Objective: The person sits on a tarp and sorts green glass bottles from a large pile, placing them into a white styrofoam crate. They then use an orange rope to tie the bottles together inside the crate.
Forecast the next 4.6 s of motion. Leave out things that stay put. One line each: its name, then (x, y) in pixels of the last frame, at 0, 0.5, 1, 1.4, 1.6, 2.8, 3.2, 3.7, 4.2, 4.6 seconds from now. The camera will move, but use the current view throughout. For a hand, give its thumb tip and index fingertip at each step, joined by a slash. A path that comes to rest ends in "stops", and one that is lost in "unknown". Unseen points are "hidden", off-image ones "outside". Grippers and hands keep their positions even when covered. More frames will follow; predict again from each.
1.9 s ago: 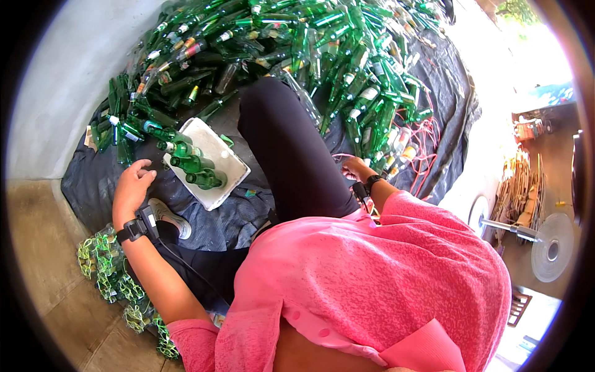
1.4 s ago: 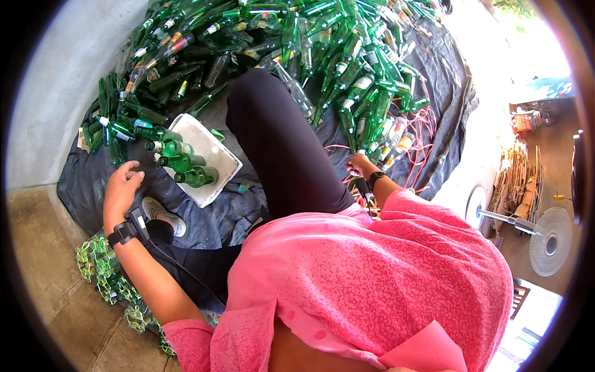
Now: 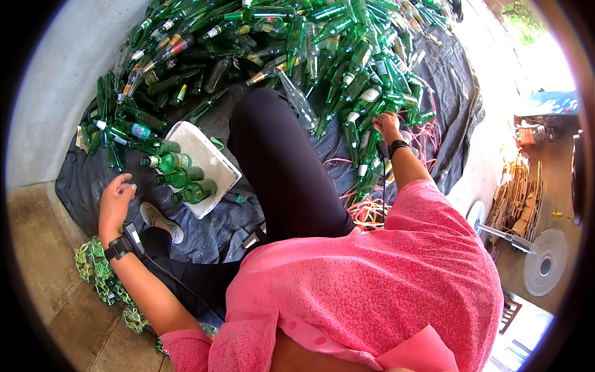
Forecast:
green glass bottle: hidden hidden (398, 78) (396, 86) (411, 80) (96, 243) (122, 219) (116, 213) (156, 203) (165, 202)
left hand: (133, 187)/(130, 177) (125, 188)/(123, 179) (130, 184)/(128, 177) (127, 185)/(125, 177) (126, 181)/(124, 172) (116, 177)/(93, 166) (102, 182)/(98, 182) (111, 182)/(109, 185) (156, 184)/(155, 186) (165, 190)/(161, 186)
right hand: (380, 115)/(381, 112) (386, 97)/(391, 97) (393, 93)/(391, 94) (397, 104)/(406, 95) (414, 93)/(417, 88) (93, 172)/(93, 179) (122, 104)/(121, 108) (117, 88)/(116, 95) (132, 75)/(131, 81) (134, 77)/(134, 82)

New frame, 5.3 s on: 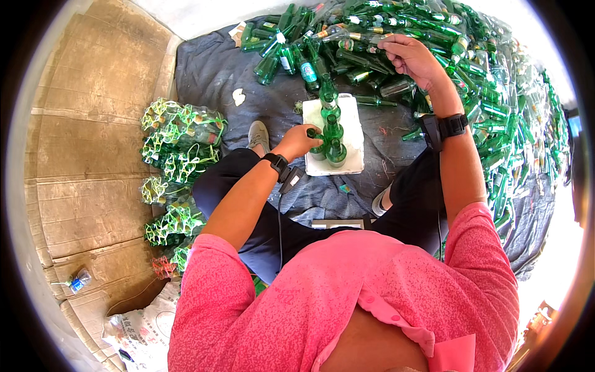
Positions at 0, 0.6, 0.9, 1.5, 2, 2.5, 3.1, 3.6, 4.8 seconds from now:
green glass bottle with label: (458, 48) (458, 48) (458, 48) (458, 48) (458, 48) (458, 48) (458, 48) (459, 44) outside
left hand: (320, 143)/(317, 134) (302, 135)/(308, 125) (296, 111)/(302, 105) (279, 63)/(262, 72) (296, 63)/(277, 71) (295, 68)/(278, 73) (302, 71)/(286, 74) (304, 77)/(290, 77) (315, 57)/(314, 46)
right hand: (385, 45)/(380, 47) (381, 48)/(377, 50) (381, 49)/(375, 51) (364, 46)/(362, 50) (370, 51)/(367, 55) (436, 22)/(435, 23) (457, 67)/(456, 72) (447, 60)/(449, 69) (443, 17)/(439, 20)

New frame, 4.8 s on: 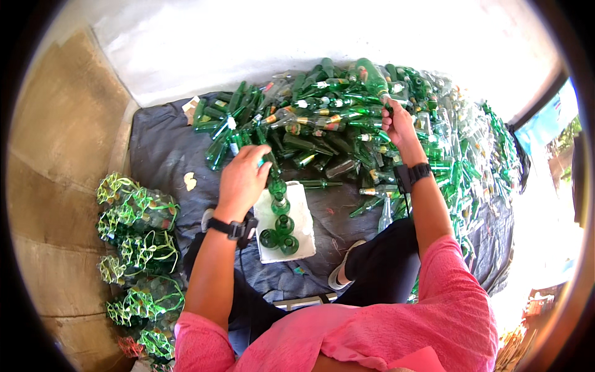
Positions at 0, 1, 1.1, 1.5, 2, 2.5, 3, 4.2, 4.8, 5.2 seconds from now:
green glass bottle with label: (373, 79) (250, 205) (252, 207) (258, 215) (266, 219) (271, 220) (265, 219) stops
left hand: (267, 165)/(266, 153) (263, 187)/(253, 180) (263, 193)/(253, 187) (259, 207)/(250, 202) (267, 217)/(259, 210) (264, 218)/(263, 206) (254, 211)/(260, 197) (258, 187)/(257, 175) (248, 175)/(244, 165) (252, 173)/(249, 165)
right hand: (387, 100)/(383, 104) (295, 149)/(294, 160) (300, 153)/(300, 161) (310, 159)/(313, 165) (314, 156)/(315, 162) (316, 155)/(318, 162) (313, 159)/(316, 166) (382, 118)/(381, 120) (379, 137)/(381, 129) (383, 138)/(383, 133)

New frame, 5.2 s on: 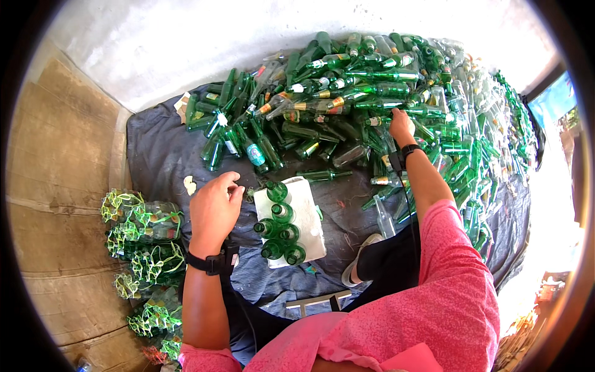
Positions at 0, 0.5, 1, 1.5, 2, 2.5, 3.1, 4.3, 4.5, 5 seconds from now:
green glass bottle: (419, 127) (421, 76) (248, 152) (245, 187) (254, 196) (258, 196) (262, 201) stops
left hand: (240, 190)/(235, 179) (239, 179)/(234, 167) (251, 174)/(229, 138) (245, 175)/(235, 167) (253, 189)/(245, 183) (255, 191)/(245, 186) (260, 197)/(251, 192) (251, 198)/(246, 179) (244, 197)/(240, 184) (221, 199)/(218, 189)
right hand: (396, 118)/(395, 112) (413, 93)/(421, 87) (240, 163)/(239, 142) (285, 151)/(280, 147) (324, 153)/(323, 151) (321, 157)/(321, 154) (320, 159)/(320, 156) (314, 168)/(316, 162) (313, 171)/(315, 165) (312, 164)/(311, 163)

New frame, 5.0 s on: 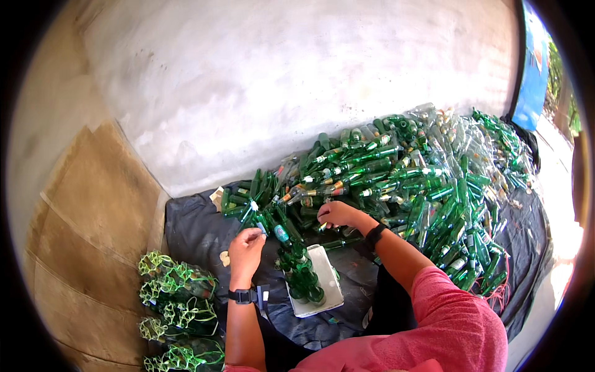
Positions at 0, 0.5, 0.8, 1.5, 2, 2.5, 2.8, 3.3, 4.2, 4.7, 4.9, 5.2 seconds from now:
green glass bottle: hidden (417, 215) (417, 215) (417, 215) (417, 215) (417, 215) (417, 215) (417, 215) (421, 210) (398, 192) (363, 191) (335, 237)
left hand: (263, 237)/(261, 233) (273, 250)/(268, 246) (269, 253)/(263, 248) (265, 253)/(260, 248) (266, 249)/(261, 244) (266, 252)/(261, 248) (268, 251)/(263, 247) (276, 247)/(271, 244) stops
right hand: (321, 221)/(321, 222) (318, 217)/(317, 219) (314, 212)/(314, 215) (344, 169)/(343, 170) (425, 186)/(424, 187) (412, 258)/(411, 260) (408, 252)/(406, 252) (404, 246)/(405, 244) (427, 220)/(426, 229) (429, 186)/(438, 196) (387, 159)/(399, 160) (346, 206)/(356, 203)

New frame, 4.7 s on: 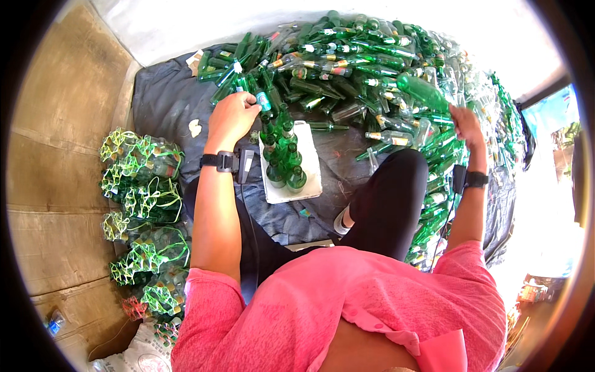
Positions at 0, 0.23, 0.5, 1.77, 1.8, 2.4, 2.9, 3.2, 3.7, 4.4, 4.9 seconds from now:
green glass bottle: (423, 93) (395, 71) (346, 113) (311, 165) stops
left hand: (260, 107)/(253, 103) (258, 106)/(254, 103) (258, 108)/(251, 104) (258, 112)/(251, 106) (259, 112)/(252, 106) (264, 120)/(259, 116) (266, 126)/(260, 116) (268, 128)/(262, 118) stops
right hand: (452, 106)/(457, 121) (430, 53)/(438, 62) (364, 81)/(374, 84) (311, 154)/(318, 150) (310, 154)/(318, 150) (308, 159)/(315, 153) (309, 160)/(315, 152) (309, 160)/(315, 152) (308, 161)/(315, 152) (344, 121)/(340, 109) (451, 116)/(442, 112)

